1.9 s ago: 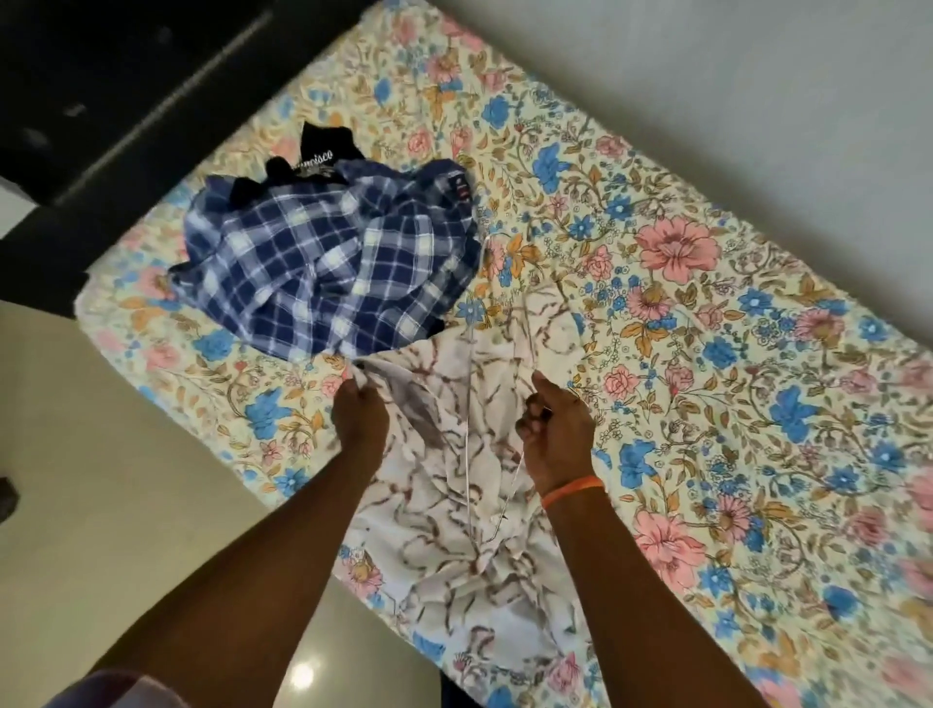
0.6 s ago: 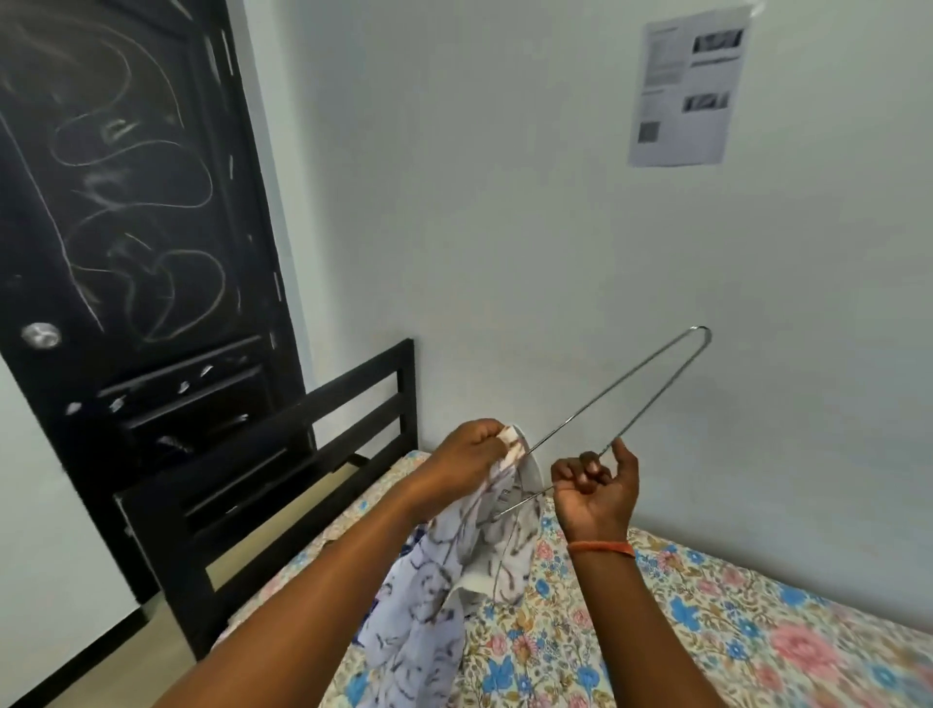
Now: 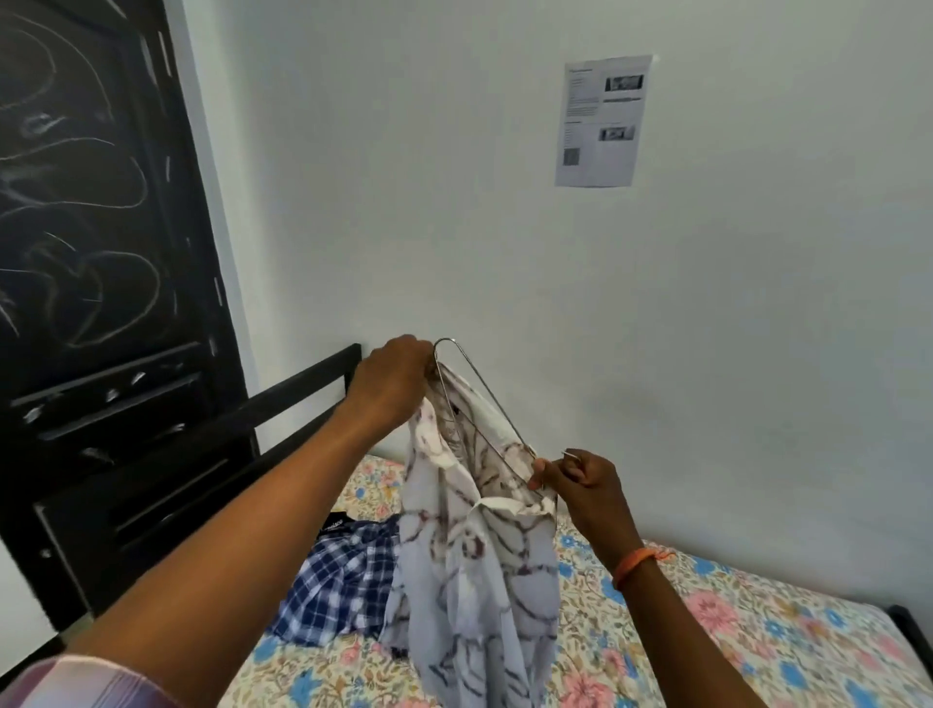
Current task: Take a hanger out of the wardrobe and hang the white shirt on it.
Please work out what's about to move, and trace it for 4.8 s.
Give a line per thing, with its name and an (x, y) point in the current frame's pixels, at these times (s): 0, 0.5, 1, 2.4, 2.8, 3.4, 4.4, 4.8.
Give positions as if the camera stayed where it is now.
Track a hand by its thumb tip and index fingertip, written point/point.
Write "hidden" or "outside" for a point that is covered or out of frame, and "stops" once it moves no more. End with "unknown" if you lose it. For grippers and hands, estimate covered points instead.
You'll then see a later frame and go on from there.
white patterned shirt: (478, 547) (548, 566) (631, 603) (690, 598) (779, 609) outside hidden hidden
metal wire hanger: (499, 435) (572, 481) (640, 466) (707, 439) (782, 440) outside hidden hidden
left hand: (416, 367)/(425, 373) (543, 381)/(546, 385) (632, 432)/(637, 441) (561, 453)/(544, 431) (746, 554)/(738, 554) (858, 670)/(834, 668) unknown
right hand: (539, 458)/(549, 495) (587, 506)/(608, 519) (630, 451)/(647, 459) (714, 407)/(764, 425) (779, 408)/(834, 425) outside unknown

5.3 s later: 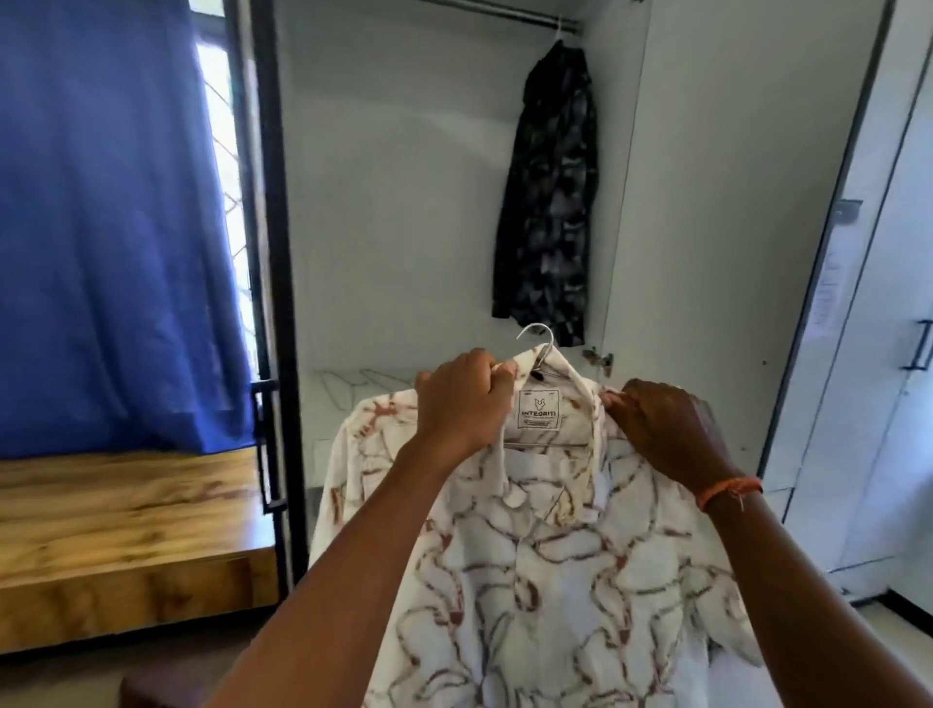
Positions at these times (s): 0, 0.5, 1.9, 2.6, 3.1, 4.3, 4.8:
white patterned shirt: (532, 555) (526, 367) (506, 180) (517, 165) (517, 177) (522, 247) (522, 247)
metal wire hanger: (539, 380) (522, 296) (499, 75) (510, 61) hidden hidden hidden
left hand: (513, 360)/(494, 379) (497, 297)/(479, 314) (481, 112)/(478, 114) (499, 102)/(491, 99) (504, 131)/(495, 125) (431, 423)/(436, 423) (423, 428)/(428, 433)
right hand: (607, 394)/(631, 419) (572, 291)/(594, 308) (530, 69)/(546, 64) (543, 41)/(554, 34) (553, 94)/(564, 67) (459, 412)/(464, 405) (455, 408)/(461, 403)

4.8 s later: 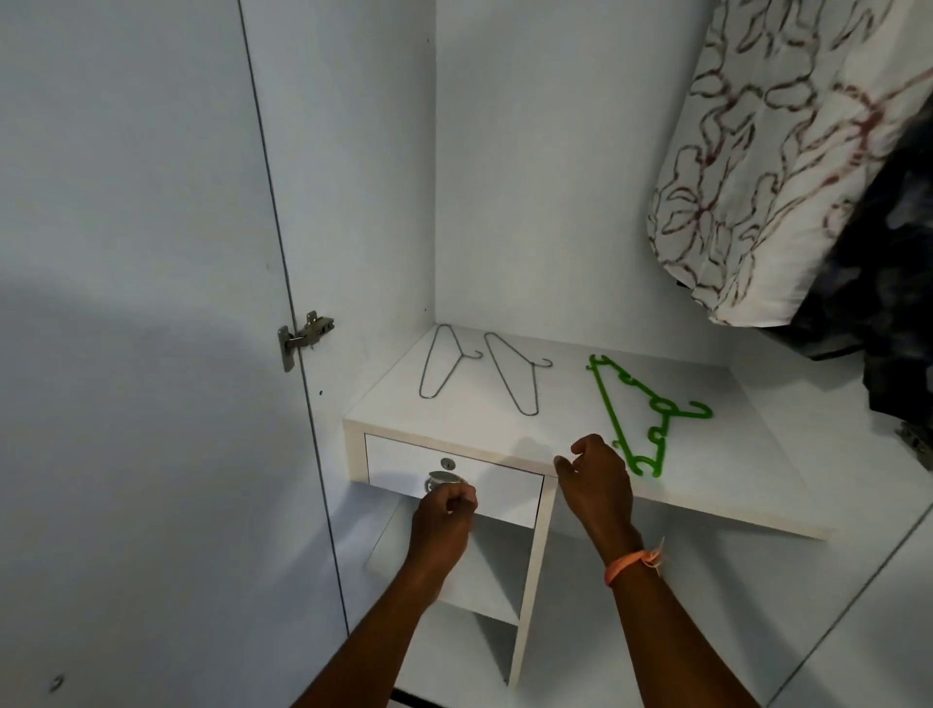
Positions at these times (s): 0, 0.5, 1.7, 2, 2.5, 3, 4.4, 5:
green plastic hanger: (641, 412) (646, 397) (597, 395) (442, 434) outside outside outside outside
left hand: (472, 493)/(480, 501) (527, 463)/(533, 462) (523, 425)/(533, 438) (418, 466)/(427, 457) outside unknown
right hand: (555, 458)/(572, 450) (603, 441)/(627, 443) (553, 422)/(558, 421) (411, 525)/(411, 506) (188, 681)/(235, 627) outside outside outside

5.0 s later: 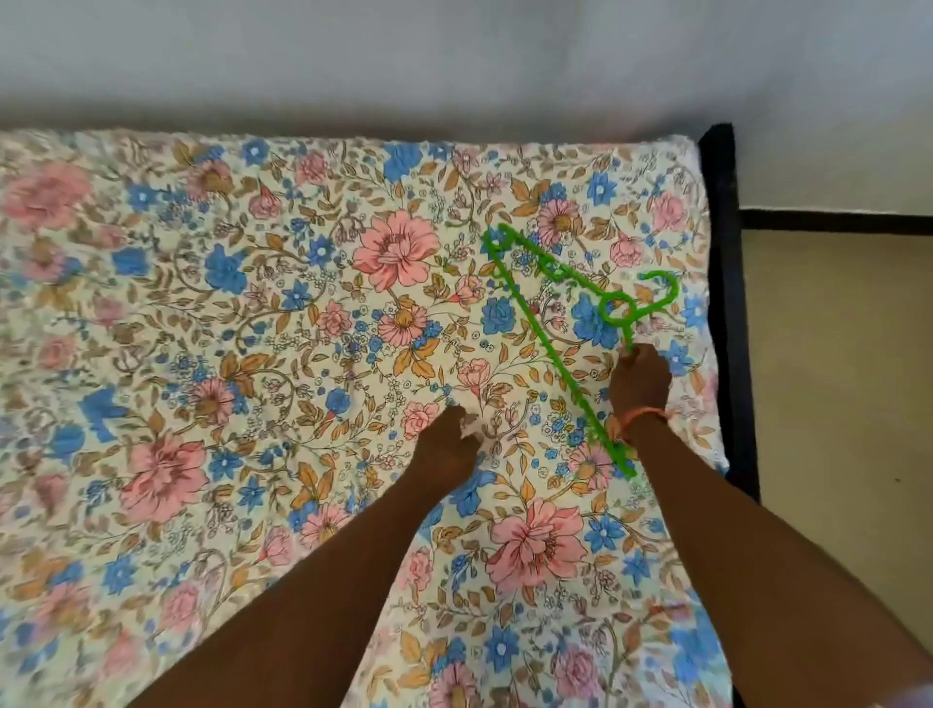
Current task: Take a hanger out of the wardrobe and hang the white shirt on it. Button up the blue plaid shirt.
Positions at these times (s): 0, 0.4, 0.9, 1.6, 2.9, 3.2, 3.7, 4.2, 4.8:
green plastic hanger: (580, 328) (563, 311) (563, 311) hidden hidden hidden hidden hidden hidden
left hand: (476, 435)/(466, 416) (359, 478)/(356, 466) outside outside outside outside outside outside unknown
right hand: (630, 353)/(629, 360) (515, 385)/(539, 367) outside outside outside outside outside outside unknown

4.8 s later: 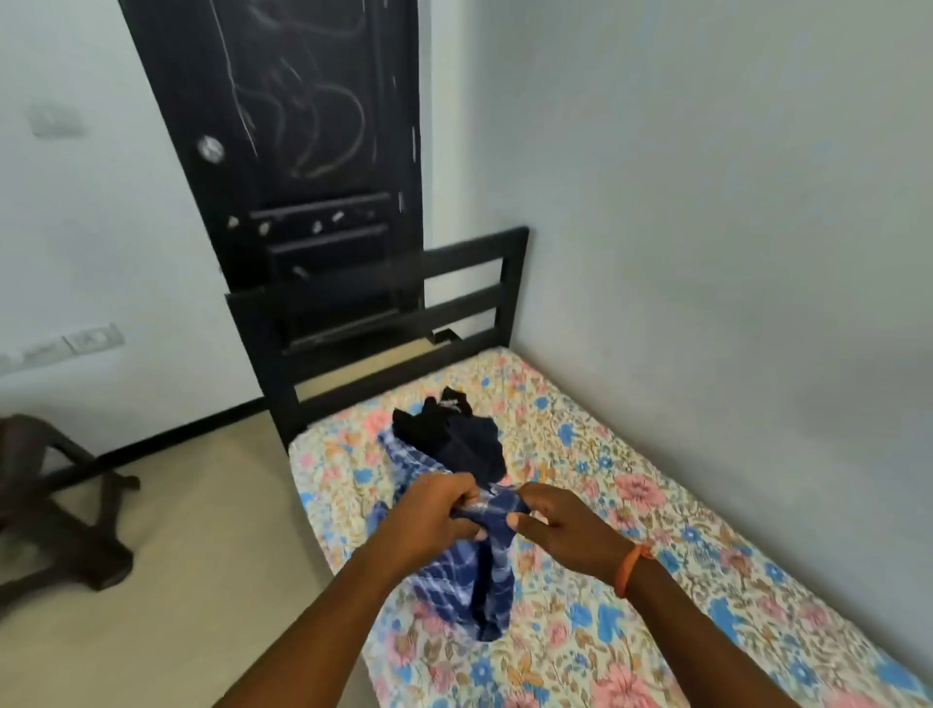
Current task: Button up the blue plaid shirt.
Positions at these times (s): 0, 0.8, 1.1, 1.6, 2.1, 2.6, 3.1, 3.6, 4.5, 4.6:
blue plaid shirt: (459, 555) (467, 599) (522, 681) (534, 681) (550, 656) (567, 672) (580, 695) (504, 615) (561, 706) outside
left hand: (479, 532)/(459, 516) (442, 248)/(430, 239) (419, 282)/(392, 295) (486, 292)/(453, 292) (485, 322)/(442, 320) (469, 295)/(433, 317) (480, 475)/(478, 515) (471, 619)/(455, 615) outside/(480, 698) outside/(497, 701)
right hand: (502, 510)/(515, 522) (558, 422)/(563, 415) (586, 452)/(628, 437) (656, 423)/(671, 420) (669, 429)/(682, 436) (731, 450)/(717, 436) (684, 432)/(712, 467) (549, 595)/(558, 576) (557, 675)/(556, 669) (572, 672)/(572, 672)

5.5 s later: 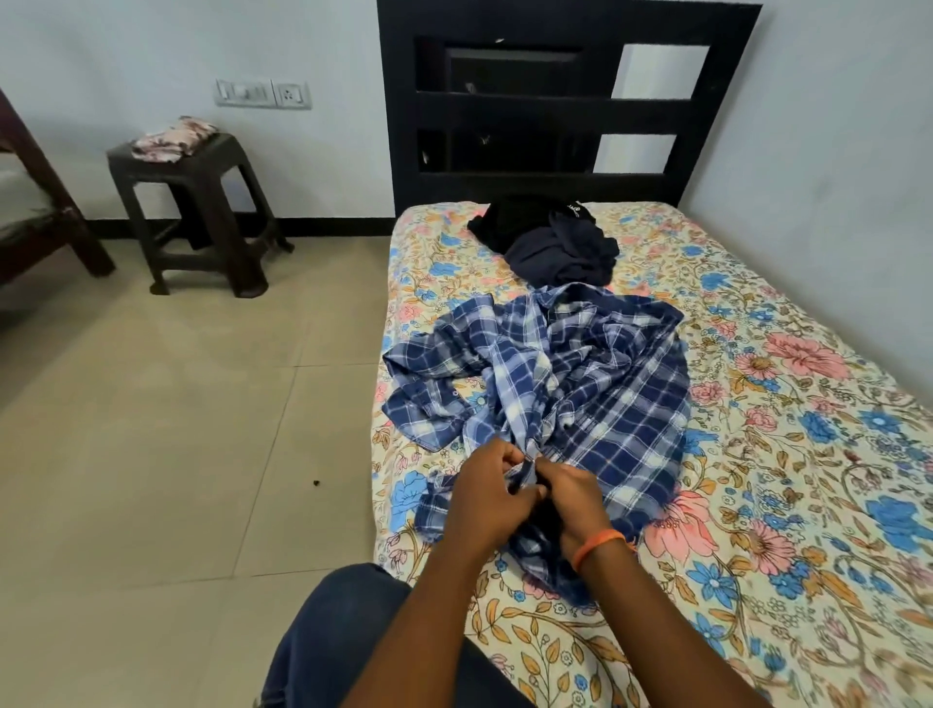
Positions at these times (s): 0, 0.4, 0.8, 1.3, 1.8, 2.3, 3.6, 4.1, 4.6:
blue plaid shirt: (554, 401) (546, 412) (549, 406) (549, 409) (553, 414) (555, 418) (556, 422) (561, 436) (557, 428)
left hand: (540, 484)/(525, 463) (418, 457)/(425, 416) (495, 501)/(498, 485) (533, 505)/(523, 496) (529, 491)/(526, 495) (536, 510)/(546, 513) (548, 497)/(551, 506) (576, 520)/(578, 531) (579, 514)/(583, 528)
right hand: (530, 464)/(527, 482) (562, 452)/(562, 466) (564, 470)/(572, 510) (565, 495)/(563, 505) (564, 498)/(569, 510) (568, 504)/(559, 514) (633, 495)/(617, 481) (632, 556)/(645, 532) (600, 530)/(634, 487)

